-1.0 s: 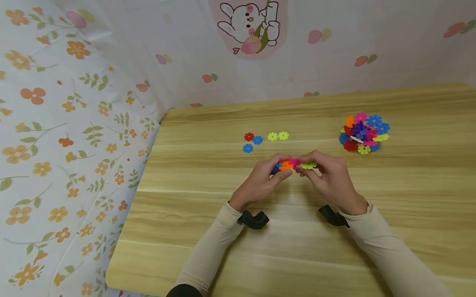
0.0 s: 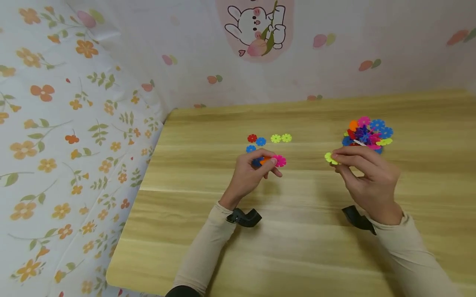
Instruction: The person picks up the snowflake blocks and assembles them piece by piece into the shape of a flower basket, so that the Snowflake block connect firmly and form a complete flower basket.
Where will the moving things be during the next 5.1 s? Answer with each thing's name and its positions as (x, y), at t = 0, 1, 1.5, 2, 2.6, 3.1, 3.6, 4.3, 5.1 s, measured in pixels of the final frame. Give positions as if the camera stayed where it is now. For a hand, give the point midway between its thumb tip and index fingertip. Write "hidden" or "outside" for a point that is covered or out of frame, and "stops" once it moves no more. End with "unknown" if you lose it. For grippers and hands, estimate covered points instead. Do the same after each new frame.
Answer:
snowflake block chain (basket handle): (268, 162) (283, 161) (280, 161) (271, 158) (271, 161) (277, 165) (278, 165) (264, 159) (262, 158)
yellow snowflake block: (331, 158) (299, 164) (297, 160) (281, 159) (284, 161) (290, 165) (289, 166) (273, 157) (272, 153)
yellow snowflake block: (286, 138) (286, 138) (286, 138) (286, 138) (294, 147) (303, 165) (300, 167) (283, 155) (281, 152)
yellow snowflake block: (276, 139) (276, 139) (276, 139) (276, 139) (276, 139) (276, 139) (276, 139) (276, 139) (289, 150)
left hand: (280, 160) (294, 159) (288, 154) (278, 154) (288, 161) (295, 166) (296, 167) (282, 158) (278, 153)
right hand: (331, 160) (303, 167) (300, 161) (295, 149) (298, 146) (305, 168) (302, 169) (286, 151) (287, 154)

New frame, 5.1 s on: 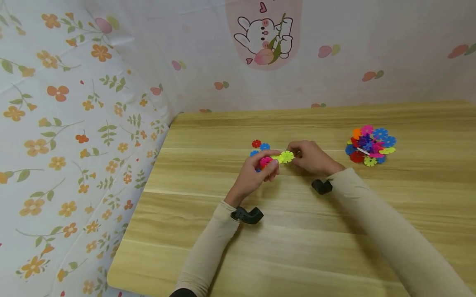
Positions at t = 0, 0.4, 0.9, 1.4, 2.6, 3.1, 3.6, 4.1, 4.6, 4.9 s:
snowflake block chain (basket handle): (267, 163) (270, 164) (276, 173) (273, 170) (284, 177) (266, 167) (258, 166) (267, 167) (274, 173) (275, 174)
yellow snowflake block: (286, 157) (290, 157) (290, 161) (289, 164) (298, 172) (278, 163) (269, 162) (276, 164) (283, 170) (284, 171)
yellow snowflake block: (294, 156) (301, 163) (302, 169) (300, 170) (305, 178) (288, 169) (279, 167) (287, 169) (295, 175) (294, 177)
blue snowflake block: (266, 147) (266, 147) (266, 147) (266, 147) (266, 147) (266, 147) (274, 153) (299, 178) (307, 177) (305, 179)
left hand: (282, 159) (286, 158) (291, 162) (290, 168) (299, 174) (284, 168) (277, 163) (288, 167) (298, 176) (299, 178)
right hand: (291, 160) (302, 167) (304, 169) (305, 172) (310, 179) (297, 171) (277, 156) (301, 180) (305, 182) (304, 184)

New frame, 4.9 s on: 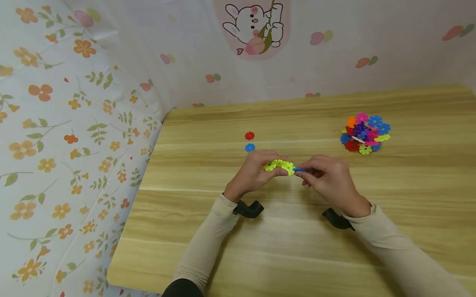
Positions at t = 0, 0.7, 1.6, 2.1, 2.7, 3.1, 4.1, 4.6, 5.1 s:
snowflake block chain (basket handle): (270, 167) (261, 168) (249, 149) (259, 152) (264, 157) (264, 158) (236, 138) (245, 135) (256, 143)
yellow snowflake block: (278, 163) (266, 165) hidden hidden hidden hidden hidden hidden hidden
yellow snowflake block: (289, 168) (277, 169) (264, 150) (272, 152) (276, 158) (276, 158) (246, 135) (258, 132) (267, 142)
blue snowflake block: (299, 170) (286, 172) (274, 151) (283, 154) (287, 161) (288, 161) (255, 133) (267, 129) (276, 140)
blue snowflake block: (250, 148) (250, 148) (277, 158) (296, 165) (296, 170) (295, 170) (266, 140) (278, 135) (286, 146)
red snowflake block: (250, 135) (250, 135) (250, 135) (250, 135) (250, 135) (250, 135) hidden hidden (294, 166)
left hand: (293, 169) (279, 167) (267, 147) (279, 152) (283, 159) (285, 160) (255, 135) (262, 131) (270, 140)
right hand: (299, 175) (289, 173) (270, 156) (298, 166) (299, 171) (301, 171) (264, 147) (268, 149) (295, 164)

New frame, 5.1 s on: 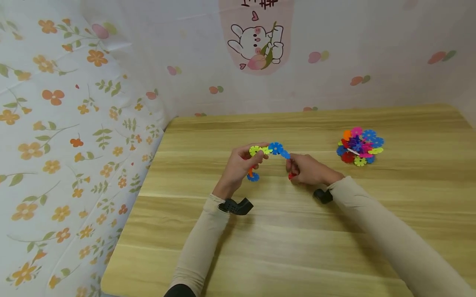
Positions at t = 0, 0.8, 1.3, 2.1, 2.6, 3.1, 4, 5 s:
snowflake block chain (basket handle): (256, 152) (265, 161) (263, 161) (262, 162) (265, 165) (274, 158) (290, 147) (281, 139)
yellow snowflake block: (266, 151) (274, 163) (272, 163) (270, 165) (273, 167) (281, 158) hidden hidden
blue snowflake block: (276, 148) (284, 163) (281, 164) (280, 166) (283, 168) (290, 159) (305, 157) (295, 143)
blue snowflake block: (286, 154) (292, 168) (290, 168) (288, 171) (291, 172) (296, 167) (305, 167) hidden
red snowflake block: (292, 176) (301, 171) (301, 173) (300, 175) (303, 176) (303, 173) (304, 175) (298, 155)
left hand: (270, 149) (278, 161) (276, 162) (274, 163) (278, 166) (279, 153) (276, 165) (269, 158)
right hand: (293, 174) (296, 178) (299, 178) (301, 180) (302, 181) (302, 177) (306, 177) (303, 154)

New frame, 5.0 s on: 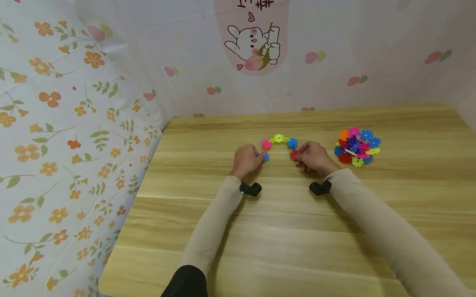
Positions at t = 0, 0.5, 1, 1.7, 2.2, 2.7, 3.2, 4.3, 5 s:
snowflake block chain (basket handle): (279, 139) (280, 139) (280, 139) (280, 139) (280, 139) (279, 139) (282, 135) (282, 151) (277, 149)
blue snowflake block: (292, 144) (293, 141) (293, 141) (293, 141) (293, 141) (292, 142) (299, 140) (300, 155) (295, 156)
red snowflake block: (295, 155) (297, 152) (297, 152) (297, 152) (297, 152) (297, 152) (302, 156) (299, 165) (296, 166)
multicolored snowflake block basket body: (357, 147) (357, 147) (360, 145) (325, 166) (284, 174) (277, 174) stops
left hand: (266, 159) (286, 141) (346, 143) (314, 162) (273, 170) (267, 154) (266, 155) (262, 166) (257, 160)
right hand: (301, 155) (336, 142) (373, 140) (334, 163) (299, 173) (307, 151) (308, 155) (306, 167) (302, 167)

